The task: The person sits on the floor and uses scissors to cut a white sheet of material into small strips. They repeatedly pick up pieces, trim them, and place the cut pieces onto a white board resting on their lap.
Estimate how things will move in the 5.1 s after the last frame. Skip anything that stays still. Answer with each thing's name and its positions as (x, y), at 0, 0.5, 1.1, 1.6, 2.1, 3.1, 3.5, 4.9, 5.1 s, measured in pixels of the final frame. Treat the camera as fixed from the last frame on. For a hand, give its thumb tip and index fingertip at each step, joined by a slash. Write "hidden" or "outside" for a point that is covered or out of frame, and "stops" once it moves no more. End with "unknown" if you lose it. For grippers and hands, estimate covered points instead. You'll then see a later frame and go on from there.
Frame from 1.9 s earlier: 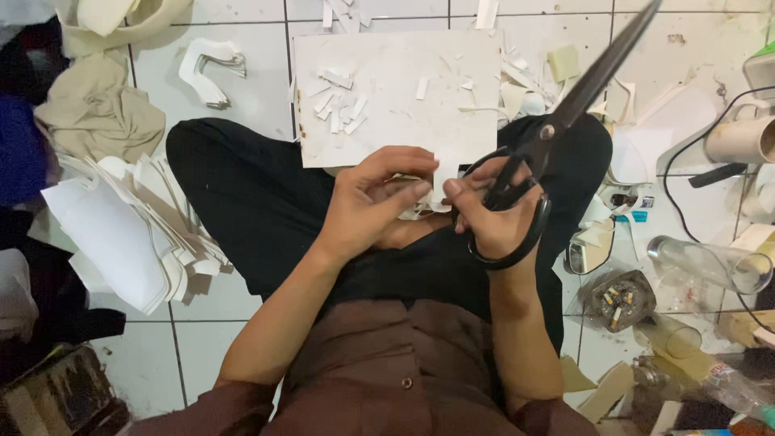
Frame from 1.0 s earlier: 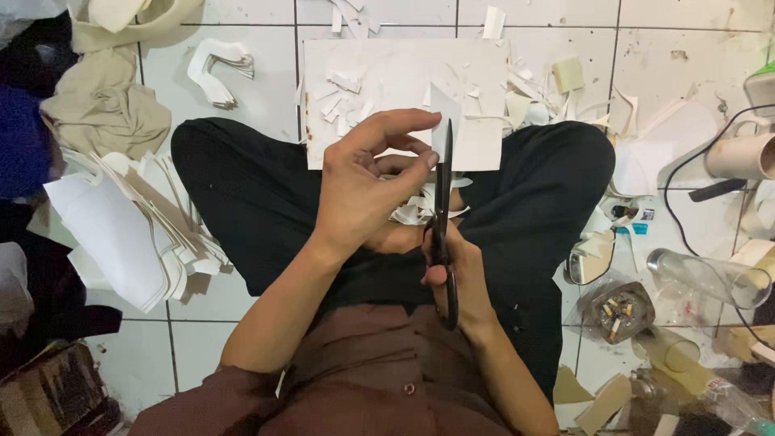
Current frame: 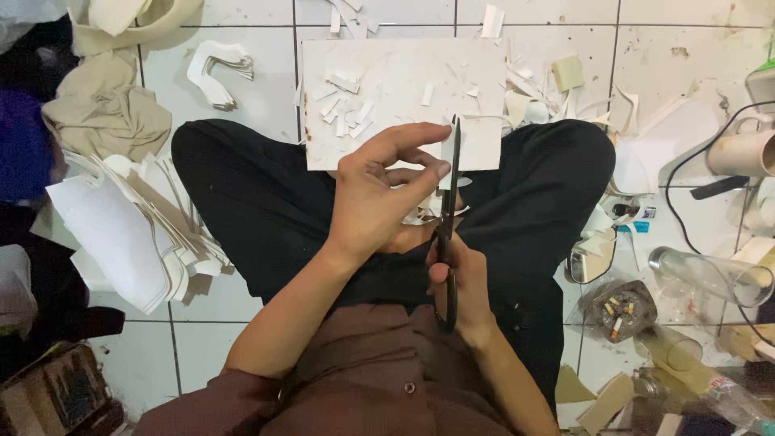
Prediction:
large black scissors: (448, 220) (453, 228) (447, 230) (488, 216) (454, 221) (458, 210) (469, 209) (520, 207) (530, 213)
small white sheet piece: (447, 155) (421, 141) (423, 167) (421, 111) (424, 127) (445, 137) (463, 137) hidden hidden
left hand: (442, 167)/(442, 132) (412, 151)/(420, 152) (416, 163)/(416, 181) (417, 121)/(424, 122) (423, 120)/(418, 111) (450, 132)/(442, 130) (470, 129)/(459, 131) (506, 183)/(519, 164) (465, 235)/(486, 224)
right hand: (434, 277)/(428, 265) (442, 287)/(448, 266) (442, 288)/(454, 271) (474, 274)/(468, 266) (441, 276)/(433, 258) (437, 253)/(439, 247) (451, 247)/(450, 253) (520, 230)/(481, 243) (515, 239)/(492, 237)

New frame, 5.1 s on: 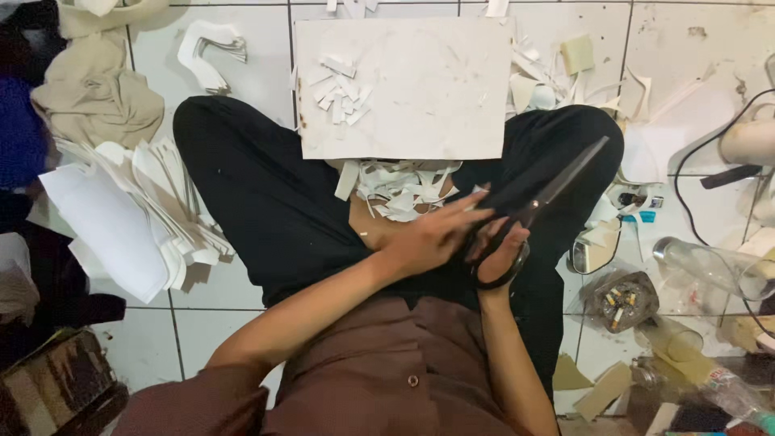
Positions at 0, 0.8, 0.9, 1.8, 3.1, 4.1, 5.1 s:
large black scissors: (534, 203) (531, 193) (521, 192) (519, 172) (538, 133) (451, 205) (517, 150)
small white sheet piece: hidden hidden hidden hidden (400, 153) (423, 124) (438, 122)
bunch of white offcuts: (402, 189) (413, 185) (407, 192) (401, 188) (395, 211) stops
left hand: (466, 227)/(488, 215) (400, 199)/(401, 187) (401, 193)/(397, 178) (397, 213)/(392, 171) (421, 167)/(413, 136) (449, 135)/(434, 110) (426, 161)/(419, 112)
right hand: (518, 231)/(494, 228) (524, 217)/(484, 226) (512, 215)/(476, 226) (455, 200)/(477, 204) (468, 196)/(480, 187) (428, 252)/(430, 246) (471, 204)/(455, 187)

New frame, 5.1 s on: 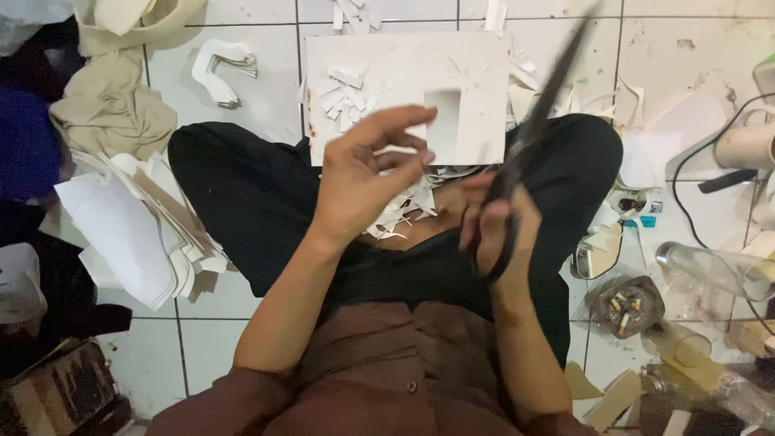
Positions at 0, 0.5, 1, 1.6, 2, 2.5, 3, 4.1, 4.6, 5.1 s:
large black scissors: (518, 148) (443, 213) (444, 213) (446, 211) (450, 208) (450, 212) (457, 227) (470, 221) (523, 199) (522, 156)
small white sheet piece: (443, 121) (448, 113) (450, 115) (454, 126) (457, 135) (451, 146) (425, 143) (447, 143) (449, 158) (445, 183)
left hand: (432, 159)/(426, 112) (432, 145)/(437, 105) (435, 147)/(437, 110) (439, 148)/(441, 108) (446, 163)/(444, 118) (444, 164)/(443, 124) (419, 144)/(428, 141) (445, 136)/(449, 140) (459, 197)/(461, 190) (435, 170)/(436, 163)
right hand: (477, 199)/(460, 187) (428, 259)/(425, 249) (431, 255)/(427, 247) (436, 268)/(430, 261) (435, 262)/(430, 258) (430, 255)/(436, 263) (445, 278)/(451, 266) (456, 255)/(473, 261) (502, 222)/(488, 243) (442, 208)/(471, 189)

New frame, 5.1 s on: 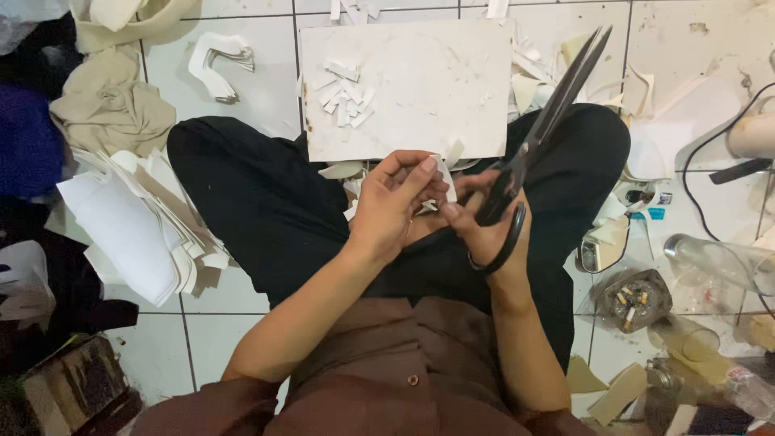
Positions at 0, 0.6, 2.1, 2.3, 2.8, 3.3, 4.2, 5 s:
large black scissors: (524, 149) (549, 120) (481, 192) (490, 193) (507, 198) (526, 202) (485, 170) (590, 192)
small white sheet piece: (444, 178) (439, 169) (358, 100) (356, 95) (354, 93) hidden hidden hidden
long curved white sheet piece: hidden hidden hidden hidden hidden hidden (411, 209) (457, 196)
left hand: (434, 166)/(435, 158) (442, 168)/(442, 166) (372, 97)/(377, 115) (368, 104)/(361, 128) (468, 176)/(485, 152) (403, 219)/(391, 189) (397, 202)/(395, 180) (442, 226)/(434, 188)
right hand: (442, 204)/(472, 183) (472, 163)/(495, 155) (467, 212)/(463, 236) (475, 218)/(464, 245) (503, 220)/(473, 236) (514, 226)/(480, 235) (426, 221)/(458, 204) (487, 209)/(522, 208)

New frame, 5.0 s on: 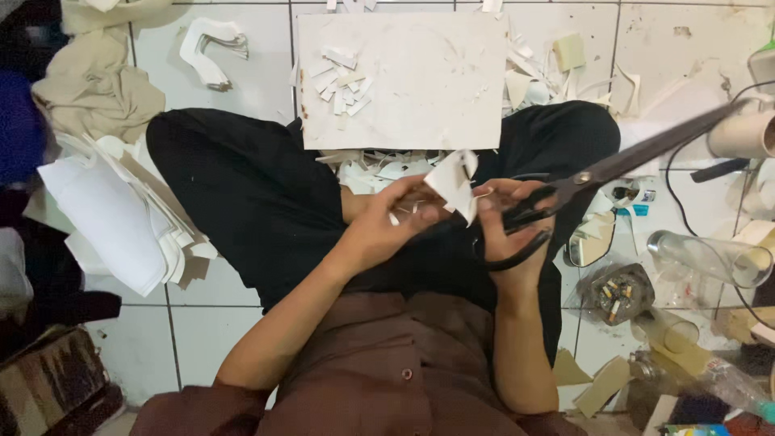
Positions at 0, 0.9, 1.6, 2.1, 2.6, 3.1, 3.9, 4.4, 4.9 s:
large black scissors: (581, 179) (542, 153) (546, 161) (429, 221) (440, 209) (443, 220) (447, 209) (471, 207) (516, 173)
long curved white sheet piece: (453, 184) (425, 171) (435, 157) (396, 75) (423, 94) (434, 108) (433, 134) (468, 171) (430, 223)
left hand: (438, 213)/(429, 176) (409, 151)/(404, 172) (427, 195)/(420, 144) (389, 115)/(377, 60) (421, 130)/(408, 80) (433, 140)/(423, 89) (431, 149)/(422, 104) (463, 185)/(465, 144) (441, 211)/(459, 201)
right hand: (482, 197)/(516, 196) (456, 197)/(483, 192) (454, 191)/(471, 188) (419, 267)/(410, 238) (421, 247)/(425, 249) (434, 273)/(423, 262) (439, 254)/(427, 233) (455, 243)/(443, 250) (455, 222)/(468, 212)

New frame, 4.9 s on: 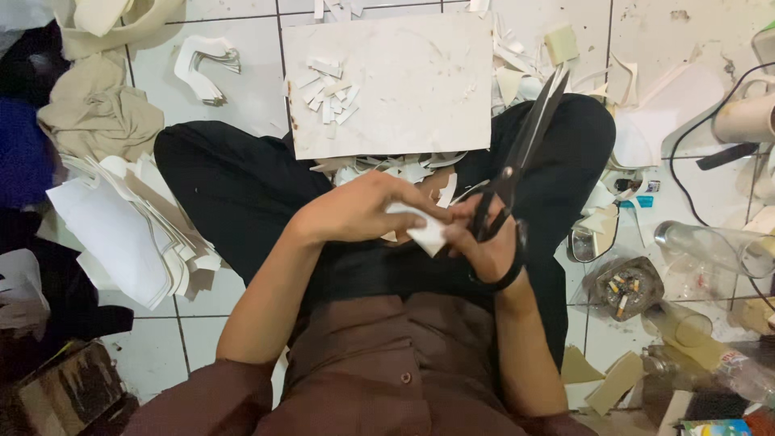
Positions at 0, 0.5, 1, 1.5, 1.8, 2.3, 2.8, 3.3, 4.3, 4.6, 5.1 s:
large black scissors: (509, 173) (501, 150) (449, 187) (425, 206) (430, 208) (430, 212) (428, 210) (435, 204) (560, 113) (541, 93) (423, 216)
long curved white sheet piece: (421, 228) (415, 190) (386, 113) (409, 115) (412, 119) (407, 121) (410, 132) (423, 157) (457, 178) (444, 179) (414, 81)
left hand: (428, 216)/(447, 205) (414, 172)/(393, 158) (389, 145)/(371, 91) (407, 144)/(402, 90) (410, 147)/(405, 95) (408, 143)/(401, 74) (410, 142)/(402, 92) (422, 167)/(414, 115) (443, 210)/(436, 194) (432, 204)/(436, 172) (404, 134)/(406, 98)
right hand: (449, 225)/(462, 214) (424, 213)/(451, 196) (440, 237)/(416, 220) (424, 266)/(406, 242) (409, 248)/(408, 244) (418, 250)/(414, 254) (429, 267)/(406, 246) (430, 264)/(415, 251) (465, 165)/(487, 155) (459, 156)/(477, 148) (418, 274)/(405, 243)

